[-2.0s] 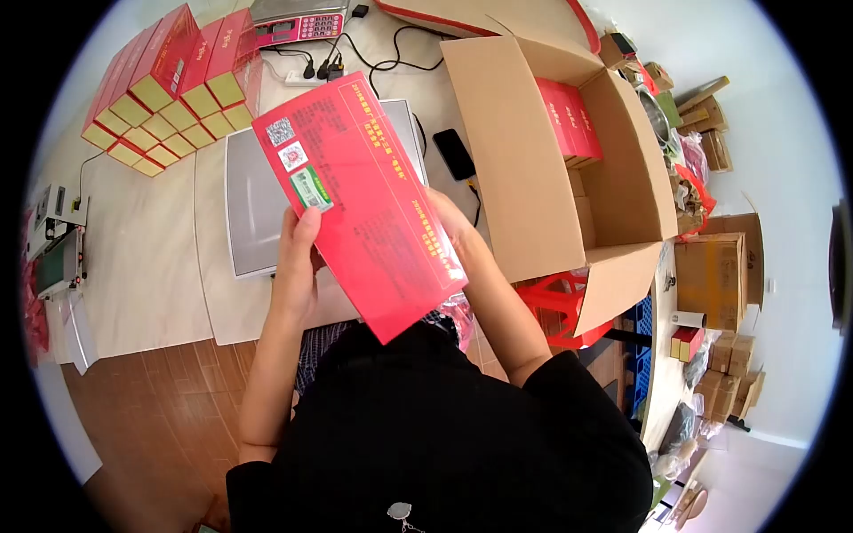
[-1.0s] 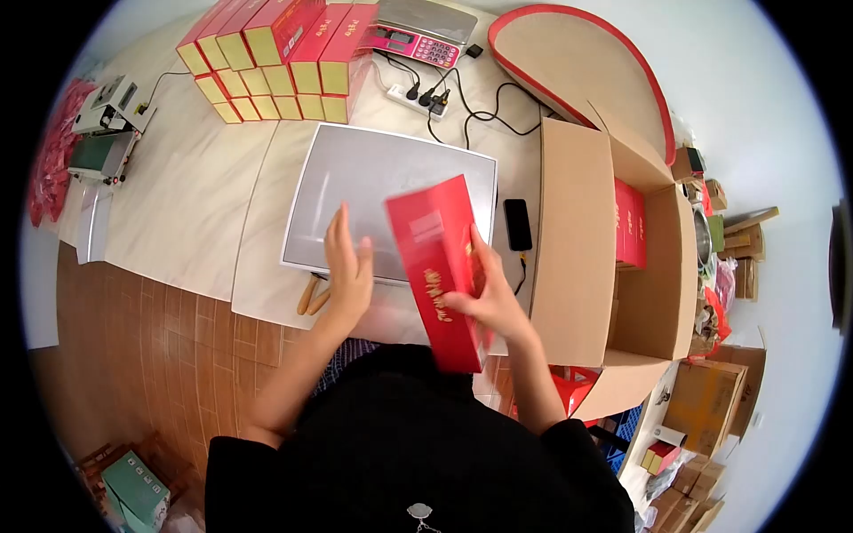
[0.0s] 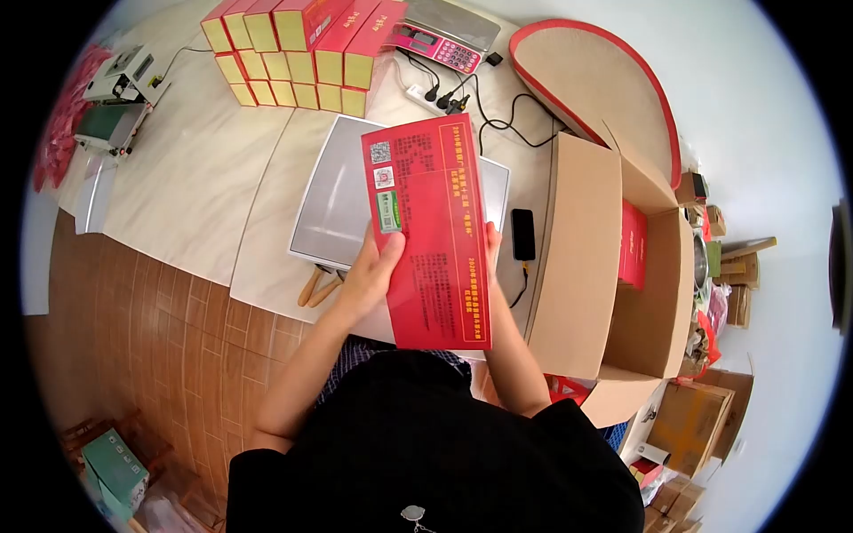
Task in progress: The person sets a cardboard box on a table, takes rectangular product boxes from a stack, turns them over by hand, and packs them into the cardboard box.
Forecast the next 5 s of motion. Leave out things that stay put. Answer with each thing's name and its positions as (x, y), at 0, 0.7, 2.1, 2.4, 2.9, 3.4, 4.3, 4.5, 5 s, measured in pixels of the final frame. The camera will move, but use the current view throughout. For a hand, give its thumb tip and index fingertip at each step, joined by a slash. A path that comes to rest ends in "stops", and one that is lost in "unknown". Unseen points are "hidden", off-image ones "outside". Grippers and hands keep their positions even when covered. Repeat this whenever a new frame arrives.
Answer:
red rectangular product box: (426, 233) (430, 237) (392, 179) (401, 193) (416, 218) (472, 281) (513, 292) (477, 258) (424, 206)
left hand: (388, 227)/(380, 200) (398, 205)/(371, 193) (295, 314)/(292, 302) (293, 321)/(293, 309) (296, 340)/(294, 326) (366, 282)/(373, 263) (475, 263)/(487, 256) (428, 245)/(427, 225) (253, 321)/(252, 308)
right hand: (487, 221)/(444, 213) (462, 220)/(430, 223) (406, 220)/(392, 168) unknown

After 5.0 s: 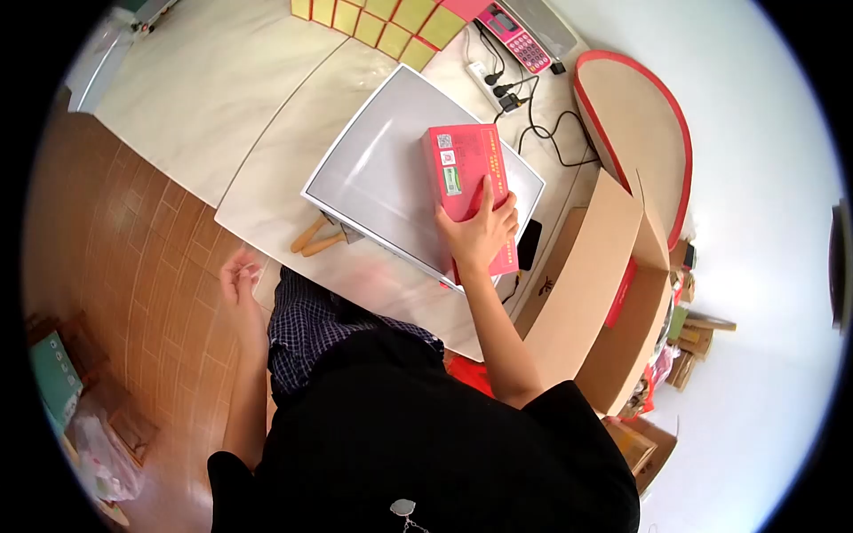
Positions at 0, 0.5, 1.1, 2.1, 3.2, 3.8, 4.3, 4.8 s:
red rectangular product box: (471, 197) (484, 204) (552, 285) (492, 317) (471, 292) (520, 273) (570, 290) (671, 322)
left hand: (246, 267)/(246, 250) (374, 222)/(379, 202) (556, 292)/(529, 230) (463, 327)/(509, 334) (445, 274)/(462, 238) (494, 237)/(480, 208) (584, 292)/(563, 235) (572, 259)/(569, 250)
right hand: (443, 210)/(488, 177) (522, 206)/(490, 188) (578, 301)/(563, 278) (497, 362)/(518, 290) (457, 331)/(485, 285) (556, 315)/(519, 282) (580, 319)/(558, 294) (664, 334)/(683, 332)

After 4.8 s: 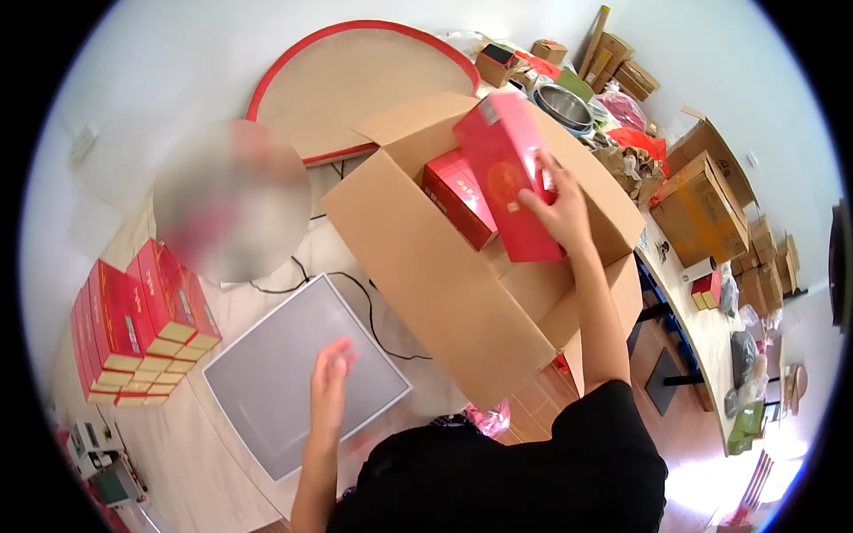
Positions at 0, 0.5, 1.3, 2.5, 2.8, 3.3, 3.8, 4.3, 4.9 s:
red rectangular product box: (510, 177) (447, 197) hidden hidden hidden hidden hidden hidden hidden
red rectangular product box: (121, 314) (121, 314) (121, 314) (189, 362) (258, 391) (268, 397) (267, 396) (291, 387) (243, 417)
red rectangular product box: (99, 326) (99, 326) (99, 326) (202, 409) (282, 424) (299, 429) (299, 431) (336, 417) (283, 440)
left hand: (341, 359)/(344, 341) (303, 398)/(309, 390) (125, 412)/(124, 405) (226, 433)/(206, 427) (310, 438)/(285, 443) (242, 480)/(233, 485) (218, 429)/(239, 422) (255, 421)/(277, 410) (219, 461)/(235, 449)
right hand: (523, 197)/(538, 154) (441, 216)/(441, 193) (193, 267)/(185, 254) (168, 344)/(183, 349) (233, 379)/(244, 384) (272, 287)/(262, 300) (306, 348)/(301, 332) (304, 338)/(309, 316) (254, 366)/(254, 355)

